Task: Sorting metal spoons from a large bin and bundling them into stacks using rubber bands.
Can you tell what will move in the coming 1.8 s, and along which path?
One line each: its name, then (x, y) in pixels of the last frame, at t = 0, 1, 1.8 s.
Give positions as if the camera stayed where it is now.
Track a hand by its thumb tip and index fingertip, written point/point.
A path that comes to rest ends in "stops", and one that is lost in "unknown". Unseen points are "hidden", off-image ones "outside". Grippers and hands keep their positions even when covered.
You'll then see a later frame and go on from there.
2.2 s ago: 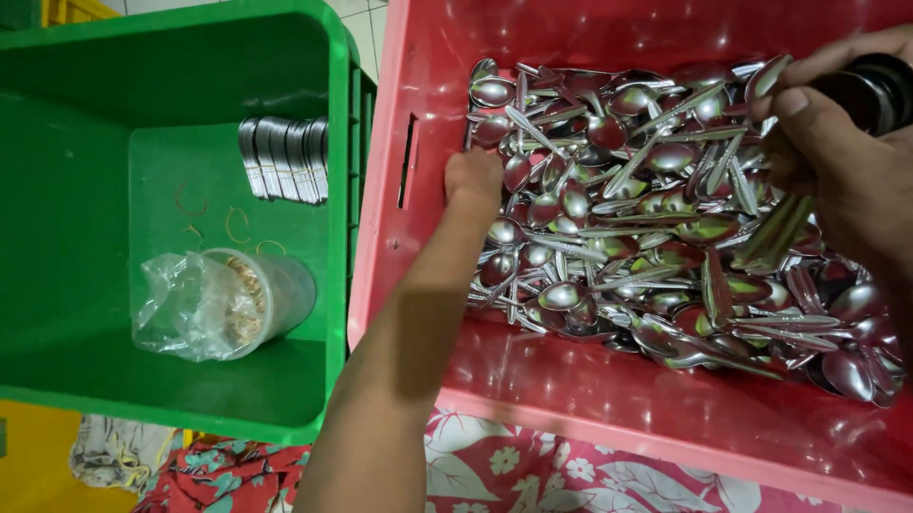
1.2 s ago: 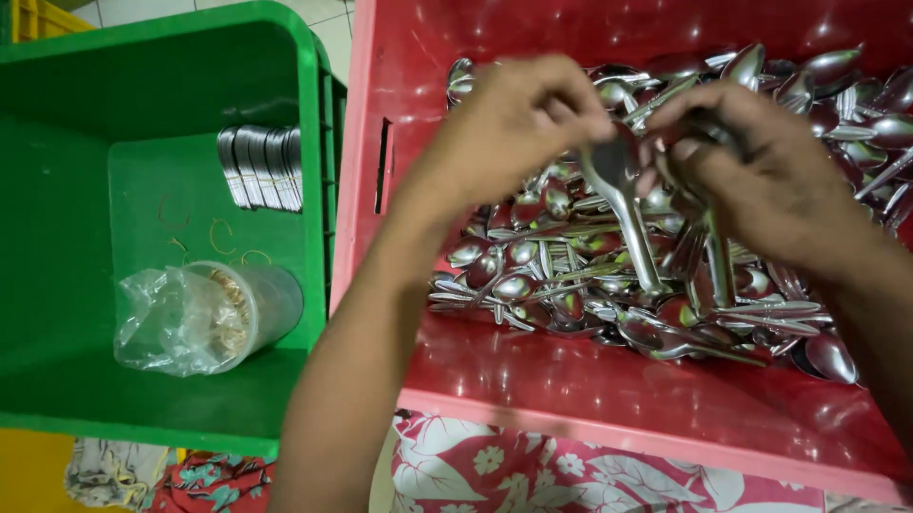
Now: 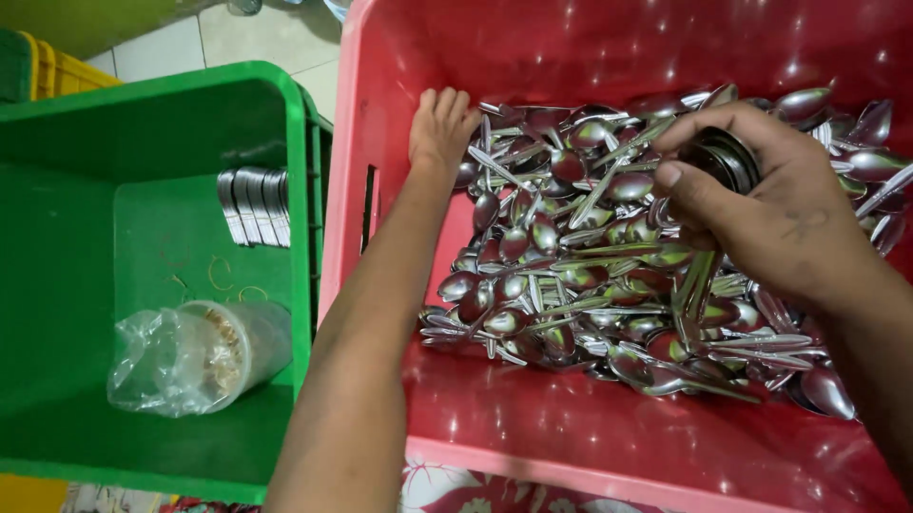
stack of nested metal spoons: (709, 207) (692, 174) (778, 188)
left hand: (437, 150)/(460, 108) (491, 148)/(479, 152) (662, 187)/(676, 151)
right hand: (665, 179)/(663, 152) (625, 195)/(641, 150) (711, 215)/(710, 162)

